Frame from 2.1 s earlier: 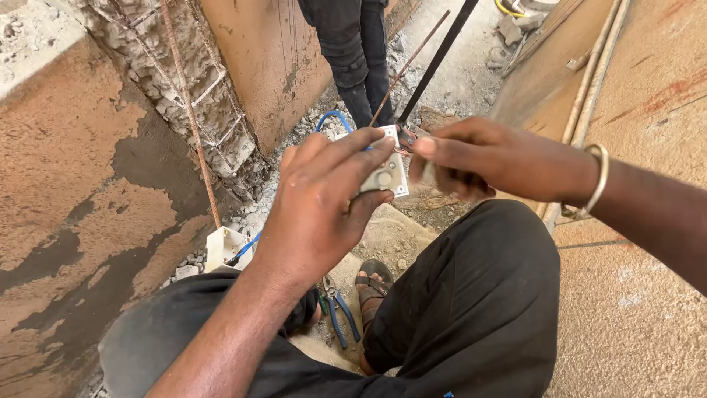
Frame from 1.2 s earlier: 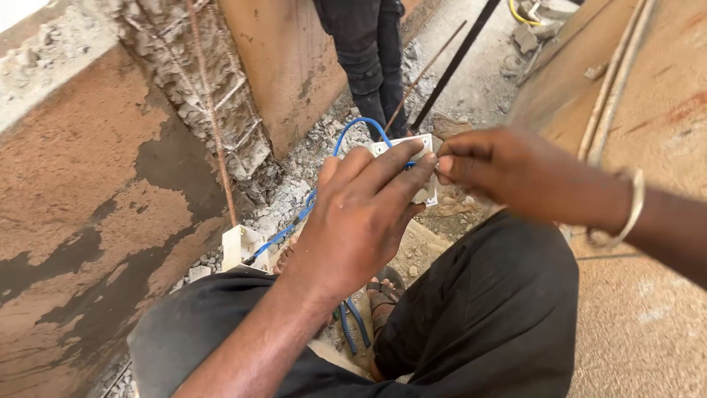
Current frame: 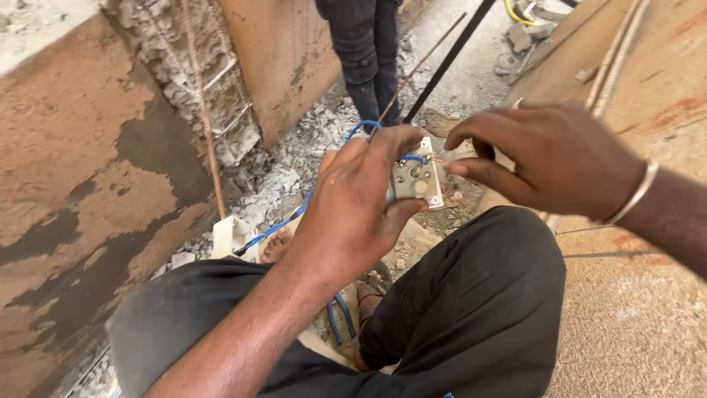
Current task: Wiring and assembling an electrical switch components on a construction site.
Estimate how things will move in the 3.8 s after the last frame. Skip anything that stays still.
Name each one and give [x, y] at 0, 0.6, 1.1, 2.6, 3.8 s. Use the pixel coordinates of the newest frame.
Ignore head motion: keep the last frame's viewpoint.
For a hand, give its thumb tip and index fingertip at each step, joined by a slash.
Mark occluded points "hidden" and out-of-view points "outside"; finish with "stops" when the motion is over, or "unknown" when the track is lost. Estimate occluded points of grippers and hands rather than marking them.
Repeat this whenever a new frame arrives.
white electrical switch plate: [413, 178] [415, 184] [417, 191] [386, 149] [319, 296]
blue wire with copper tip: [365, 125] [370, 124] [417, 168] [332, 103] [303, 314]
left hand: [422, 209]/[416, 134] [421, 223]/[423, 158] [428, 218]/[408, 157] [397, 187]/[380, 128] [308, 321]/[297, 294]
right hand: [457, 178]/[461, 146] [447, 173]/[457, 174] [458, 168]/[456, 151] [414, 140]/[402, 102] [345, 275]/[348, 259]

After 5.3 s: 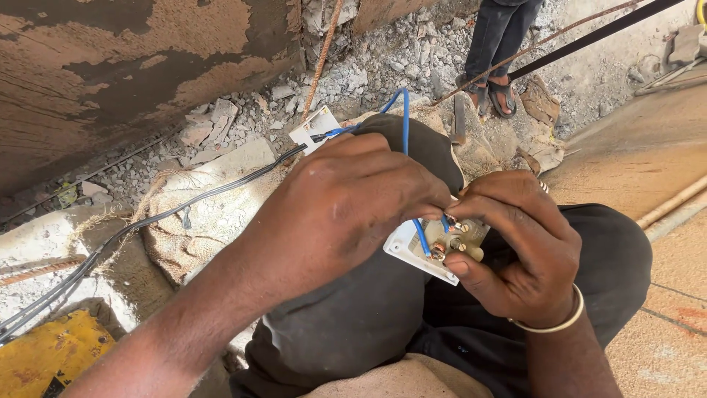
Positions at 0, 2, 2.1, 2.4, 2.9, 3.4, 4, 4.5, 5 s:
white electrical switch plate: [433, 241] [392, 275] [371, 279] [382, 251] [416, 238] [421, 246] [441, 239] [438, 236] [436, 233]
green-handled screwdriver: hidden hidden hidden hidden hidden hidden [570, 234] [557, 231] [555, 235]
blue wire with copper tip: [445, 223] [338, 226] [321, 241] [342, 233] [398, 224] [425, 232] [453, 220] stops
blue wire with copper tip: [421, 235] [359, 292] [337, 300] [356, 272] [380, 244] [400, 242] [436, 231] stops
left hand: [435, 220]/[439, 201] [332, 255]/[374, 265] [318, 277]/[348, 273] [353, 255]/[357, 252] [404, 297]/[416, 207] [421, 301]/[433, 222] [452, 287]/[468, 207] [449, 289]/[471, 209] [445, 289]/[470, 212]

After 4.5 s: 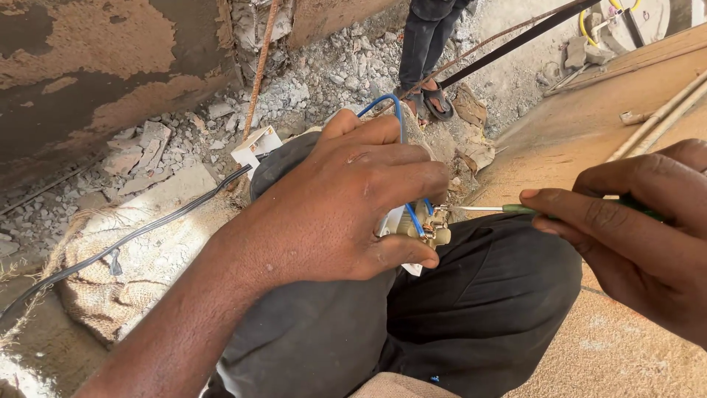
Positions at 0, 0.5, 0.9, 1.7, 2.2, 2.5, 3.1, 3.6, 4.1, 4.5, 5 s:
white electrical switch plate: [415, 227] [413, 224] [418, 229] [429, 229] [427, 226] [424, 226] [430, 225] [432, 228] [425, 222] stops
green-handled screwdriver: [517, 209] [518, 213] [527, 208] [517, 213] [515, 204] [505, 202] [515, 203] [498, 211] [490, 198] [490, 205] [488, 200]
blue wire with copper tip: [428, 206] [426, 205] [432, 211] [441, 214] [438, 210] [435, 211] [443, 211] stops
blue wire with copper tip: [414, 220] [412, 220] [421, 224] [429, 225] [427, 222] [423, 222] [432, 222] stops
left hand: [432, 278]/[444, 196] [429, 278]/[444, 199] [438, 281]/[453, 200] [448, 275]/[460, 203] [443, 272]/[460, 195] [440, 273]/[451, 203] stops
right hand: [548, 239]/[529, 198] [547, 243]/[532, 201] [550, 237]/[540, 188] [547, 249]/[548, 202] [546, 242]/[547, 197] [566, 237]/[545, 200] [540, 237]/[529, 195] [551, 244]/[524, 203] [560, 220]/[526, 189] [547, 238]/[523, 197] [574, 207]/[522, 188]

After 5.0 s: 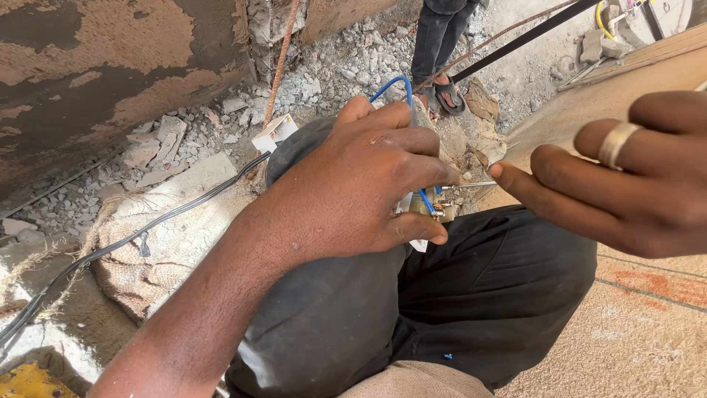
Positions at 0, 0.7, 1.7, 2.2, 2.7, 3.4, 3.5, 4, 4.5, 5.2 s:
white electrical switch plate: [424, 205] [425, 206] [409, 212] [405, 211] [401, 213] [371, 226] [371, 227] [363, 199] [390, 204] [383, 207]
green-handled screwdriver: [486, 184] [478, 190] [474, 196] [471, 192] [464, 192] [423, 214] [426, 216] [581, 61] outside outside
blue wire with copper tip: [439, 190] hidden hidden hidden hidden hidden hidden hidden hidden [363, 191]
blue wire with copper tip: [428, 202] [425, 206] [407, 216] [406, 209] [404, 210] [374, 220] [375, 223] [347, 200] [368, 211] [366, 219]
left hand: [442, 249]/[449, 180] [434, 248]/[431, 185] [413, 255]/[411, 198] [412, 253]/[401, 197] [410, 249]/[409, 188] [387, 261]/[400, 203] [388, 261]/[398, 201] [369, 230]/[379, 174] [389, 233]/[384, 206] [365, 231]/[381, 212]
right hand: [570, 189]/[519, 171] [557, 194]/[508, 184] [494, 215]/[486, 199] [511, 214]/[483, 181] [471, 204]/[481, 208] [443, 214]/[438, 239] [442, 215]/[438, 243] [538, 199]/[514, 199] outside outside

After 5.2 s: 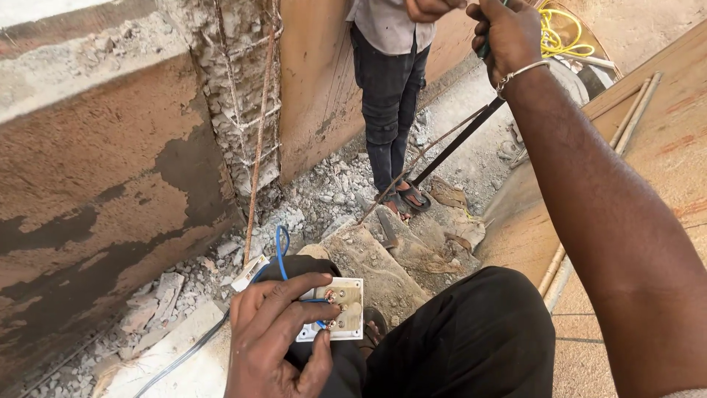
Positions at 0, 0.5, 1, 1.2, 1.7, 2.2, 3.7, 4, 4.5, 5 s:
white electrical switch plate: [333, 310] [338, 290] [327, 280] [338, 277] [334, 283] [339, 277] [355, 265] [355, 260] [366, 265] [360, 270]
green-handled screwdriver: [492, 33] [484, 88] [475, 162] [470, 198] [419, 270] [403, 275] [410, 267] stops
blue wire with copper tip: [314, 301] hidden hidden hidden hidden [318, 273] hidden [324, 262] [309, 223] [346, 244]
blue wire with copper tip: [320, 324] [318, 305] [316, 286] [323, 286] [320, 291] hidden [345, 284] [324, 269] [337, 270] [349, 272]
small metal screw: hidden hidden hidden hidden [370, 282] [355, 282] [375, 267] stops
left hand: [323, 334]/[331, 315] [324, 315]/[326, 290] [326, 306]/[319, 282] [327, 301]/[329, 283] [334, 309]/[333, 278] [338, 305]/[333, 291] [356, 301]/[344, 269] [344, 281]/[345, 258] [346, 284]/[339, 267] [333, 283]/[339, 252]
right hand: outside/[485, 3] [449, 39]/[459, 39] [502, 134]/[501, 142] [437, 213]/[439, 210] [373, 290]/[380, 281] [358, 287]/[360, 270] [373, 272]/[381, 267] [378, 270]/[386, 262] [374, 265]/[384, 258] [380, 271]/[387, 262]

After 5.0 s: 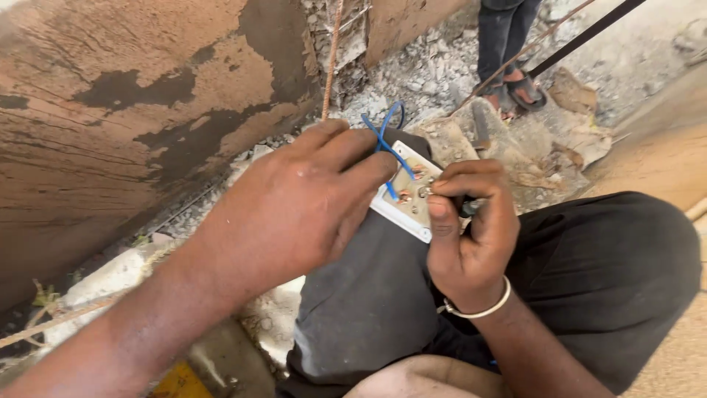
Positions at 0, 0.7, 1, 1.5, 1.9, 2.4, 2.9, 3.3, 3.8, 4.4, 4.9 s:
white electrical switch plate: [411, 191] [402, 190] [395, 182] [395, 184] [413, 173] [372, 240] [339, 266] stops
green-handled screwdriver: [470, 206] [440, 166] [431, 154] [435, 137] [467, 119] [429, 225] [398, 183] [392, 175] hidden hidden hidden
blue wire with copper tip: [395, 156] [372, 166] [363, 172] [360, 171] [384, 150] [349, 210] [343, 130] [343, 130] hidden hidden hidden
blue wire with copper tip: [391, 190] [342, 150] [349, 153] [350, 159] [356, 242] [328, 64] [350, 165] [298, 259] [380, 126] [388, 127] [423, 136]
left hand: [368, 199]/[382, 164] [389, 235]/[386, 196] [395, 240]/[373, 222] [382, 235]/[382, 217] [374, 235]/[345, 234] [325, 109]/[354, 108] [360, 177]/[338, 157] [305, 254]/[301, 231] [379, 121]/[373, 128] [379, 119]/[387, 142] [407, 126]/[412, 165]
right hand: [431, 197]/[445, 188] [410, 158]/[420, 161] [411, 150]/[421, 145] [417, 136]/[424, 133] [452, 123]/[444, 129] [407, 227]/[411, 219] [390, 188]/[397, 189] [388, 180]/[389, 173] [387, 191]/[388, 176] [453, 46]/[443, 39] [440, 138]/[452, 101]

